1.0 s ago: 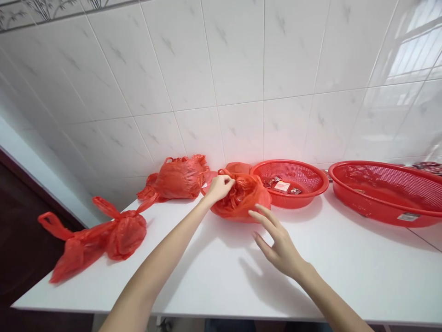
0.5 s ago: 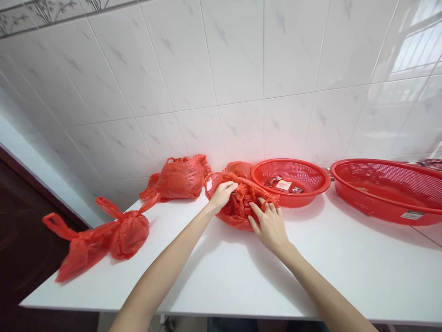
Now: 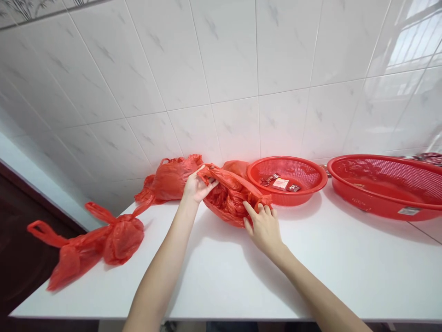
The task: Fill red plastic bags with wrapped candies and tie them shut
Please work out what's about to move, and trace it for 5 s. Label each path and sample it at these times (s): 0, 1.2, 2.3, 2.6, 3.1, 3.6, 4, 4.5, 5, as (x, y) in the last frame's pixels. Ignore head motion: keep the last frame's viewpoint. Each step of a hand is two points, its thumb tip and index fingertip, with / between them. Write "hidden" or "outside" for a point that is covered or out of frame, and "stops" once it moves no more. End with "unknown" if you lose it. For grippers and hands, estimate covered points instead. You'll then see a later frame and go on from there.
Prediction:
open red bag stuffed with plastic bags: (233, 196) (193, 172) (202, 180) stops
red plastic bag: (211, 175) (202, 201) (261, 200) (254, 200) (270, 223) (258, 213) (258, 216) (268, 219) (265, 215)
red plastic colander: (287, 180) (287, 180) (287, 180) (287, 180) (287, 180) (287, 180) (287, 180) (283, 175) (279, 154)
bunch of wrapped candies: (280, 183) (280, 183) (280, 183) (280, 183) (280, 183) (280, 183) (280, 183) (276, 178) (271, 176)
left hand: (207, 167)/(208, 166) (157, 186)/(157, 191) (228, 214)/(230, 206) (220, 204)/(220, 191) (266, 216)/(276, 207) (227, 218)/(242, 214) (226, 219)/(242, 202) (244, 221)/(254, 204) (245, 217)/(255, 198)
right hand: (248, 216)/(244, 202) (208, 182)/(210, 177) (282, 194)/(276, 191) (281, 195)/(275, 193) (273, 203)/(268, 197) (281, 226)/(273, 221) (283, 194)/(283, 206) (293, 193)/(297, 195) (297, 195)/(300, 199)

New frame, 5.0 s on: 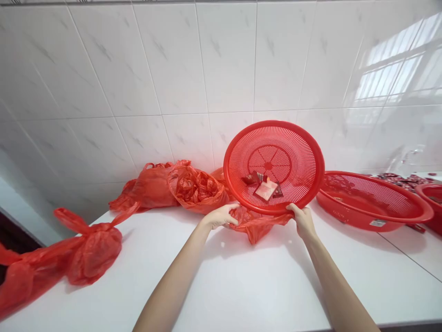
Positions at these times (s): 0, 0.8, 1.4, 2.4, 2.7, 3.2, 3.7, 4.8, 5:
red plastic bag: (257, 226) (258, 226) (261, 225) (256, 220) (249, 210) (249, 230) (250, 229) (246, 243) (257, 246)
red plastic colander: (274, 167) (269, 163) (289, 153) (286, 188) stops
bunch of wrapped candies: (264, 187) (257, 215) (256, 220) (246, 218) hidden hidden hidden hidden hidden
left hand: (237, 227)/(247, 208) (238, 228)/(244, 204) (240, 230)/(246, 202) (232, 219)/(231, 191) (228, 206)/(231, 179) (225, 221)/(233, 196) (202, 214)/(209, 197) (256, 190)/(255, 178) (262, 192)/(260, 182)
right hand: (287, 206)/(289, 210) (287, 204)/(287, 209) (294, 196)/(296, 205) (277, 217)/(274, 207) (276, 214)/(270, 192) (280, 219)/(269, 199) (297, 200)/(297, 201) (257, 219)/(259, 180) (255, 212)/(247, 205)

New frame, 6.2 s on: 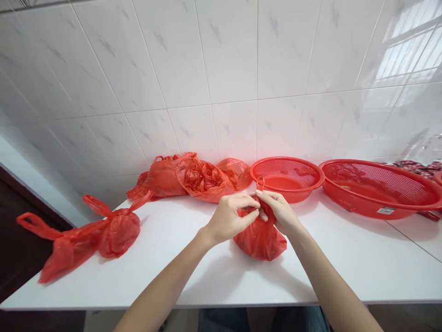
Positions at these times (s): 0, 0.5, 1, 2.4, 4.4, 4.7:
red plastic bag: (260, 236) (259, 237) (258, 236) (244, 240) (151, 211) (151, 211)
red plastic colander: (287, 178) (287, 178) (287, 178) (287, 178) outside outside
red plastic colander: (381, 188) (381, 188) (381, 188) (381, 188) (338, 180) (342, 205)
left hand: (258, 210)/(263, 213) (258, 209)/(260, 192) (255, 195)/(256, 200) (254, 224)/(244, 194) (347, 179)/(350, 183) (299, 183)/(301, 187)
right hand: (256, 190)/(250, 201) (253, 201)/(251, 206) (257, 204)/(247, 191) (254, 200)/(252, 218) outside outside

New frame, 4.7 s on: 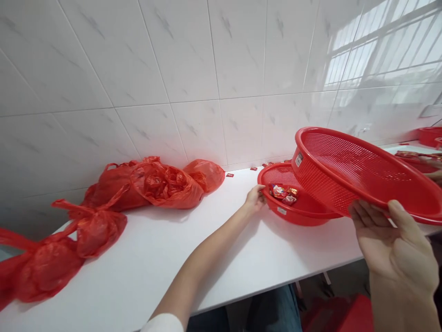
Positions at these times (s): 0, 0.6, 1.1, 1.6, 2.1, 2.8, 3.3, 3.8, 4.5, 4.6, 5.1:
open red bag stuffed with plastic bags: (169, 185) (169, 185) (169, 185) (173, 188) (176, 189) (176, 202) (172, 201) (172, 203) (161, 193) (140, 197) (140, 197)
red plastic bag: hidden hidden hidden hidden hidden hidden hidden (205, 194) (242, 205) (239, 206) (215, 203)
red plastic colander: (366, 177) (317, 183) (294, 183) stops
red plastic colander: (297, 196) (254, 211) (253, 212) (252, 207) (248, 184) stops
bunch of wrapped candies: (284, 194) (231, 212) (229, 211) (226, 209) (231, 188) (225, 187) stops
left hand: (262, 180)/(265, 183) (211, 207)/(213, 206) (212, 209)/(212, 209) (174, 189)/(177, 182) (174, 185)/(177, 186) (194, 188)/(189, 193) (182, 181)/(183, 188) (202, 207)/(196, 184) (192, 188)/(190, 168) (196, 197)/(200, 173) (202, 200)/(204, 187)
right hand: (383, 201)/(388, 204) (323, 186)/(322, 184) (293, 191)/(295, 195) (281, 220)/(280, 228) (265, 188)/(265, 199) (202, 212)/(200, 196) (198, 213)/(202, 198) (221, 184)/(217, 188) (249, 176)/(248, 183) (244, 178)/(244, 186) (244, 171)/(239, 178)

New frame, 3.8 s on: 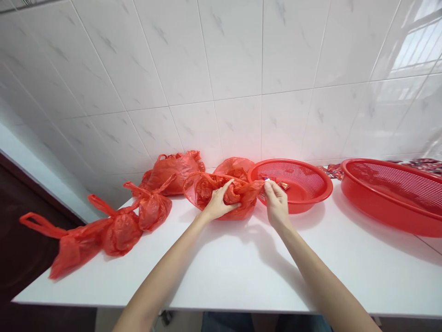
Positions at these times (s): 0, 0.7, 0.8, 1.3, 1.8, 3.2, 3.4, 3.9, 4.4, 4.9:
open red bag stuffed with plastic bags: (218, 196) (210, 185) stops
red plastic bag: (247, 192) (286, 209) (284, 210) (257, 203) (247, 190) (260, 227) (264, 223) (270, 219) (278, 215) (277, 211)
red plastic colander: (291, 184) (291, 184) (291, 184) (291, 184) (291, 184) (291, 184) (291, 184) (285, 181) (291, 156) (298, 147)
bunch of wrapped candies: (280, 185) (280, 185) (280, 185) (280, 185) (280, 185) (280, 185) (280, 185) (269, 186) (269, 186) (265, 192)
left hand: (239, 203)/(233, 180) (230, 183)/(229, 163) (236, 193)/(241, 169) (244, 197)/(246, 184) (222, 194)/(225, 181) (224, 230)/(243, 206) (231, 222)/(246, 206) (242, 219)/(253, 206) (243, 211)/(257, 205) (243, 212)/(256, 199)
right hand: (265, 183)/(260, 187) (296, 177)/(295, 185) (292, 180)/(291, 189) (293, 171)/(284, 179) (264, 202)/(268, 186) (307, 238)/(281, 227) (295, 223)/(289, 217) (298, 202)/(301, 204) (312, 201)/(313, 202) (317, 199)/(318, 203)

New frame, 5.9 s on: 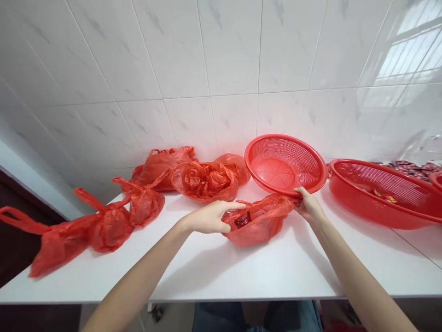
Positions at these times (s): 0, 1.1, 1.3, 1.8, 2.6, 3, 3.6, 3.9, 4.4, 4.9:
red plastic bag: (257, 221) (338, 237) (355, 247) (373, 263) (318, 252) (287, 242) (239, 230) (229, 243) (253, 215) (254, 227)
red plastic colander: (387, 194) (387, 194) (360, 169) (344, 183) (293, 185) (298, 192) stops
red plastic colander: (286, 166) outside outside outside (394, 202) stops
bunch of wrapped candies: (242, 219) (324, 230) (340, 232) (339, 239) (306, 247) (289, 242) hidden hidden hidden hidden
bunch of wrapped candies: (385, 196) hidden hidden (337, 189) (293, 190) (295, 193) stops
left hand: (225, 229)/(255, 208) (351, 187)/(349, 195) (368, 185)/(363, 191) (316, 187)/(314, 193) (270, 197)/(269, 202) (263, 211)/(266, 194) (234, 171)/(233, 159) (264, 193)/(263, 173) (250, 168)/(246, 154) (253, 184)/(259, 172)
right hand: (291, 187)/(296, 190) (427, 265)/(430, 264) outside outside (365, 204)/(358, 206) (302, 250)/(297, 245) (305, 186)/(305, 182) (258, 174)/(259, 175) (259, 181)/(254, 186) (245, 197)/(247, 198)

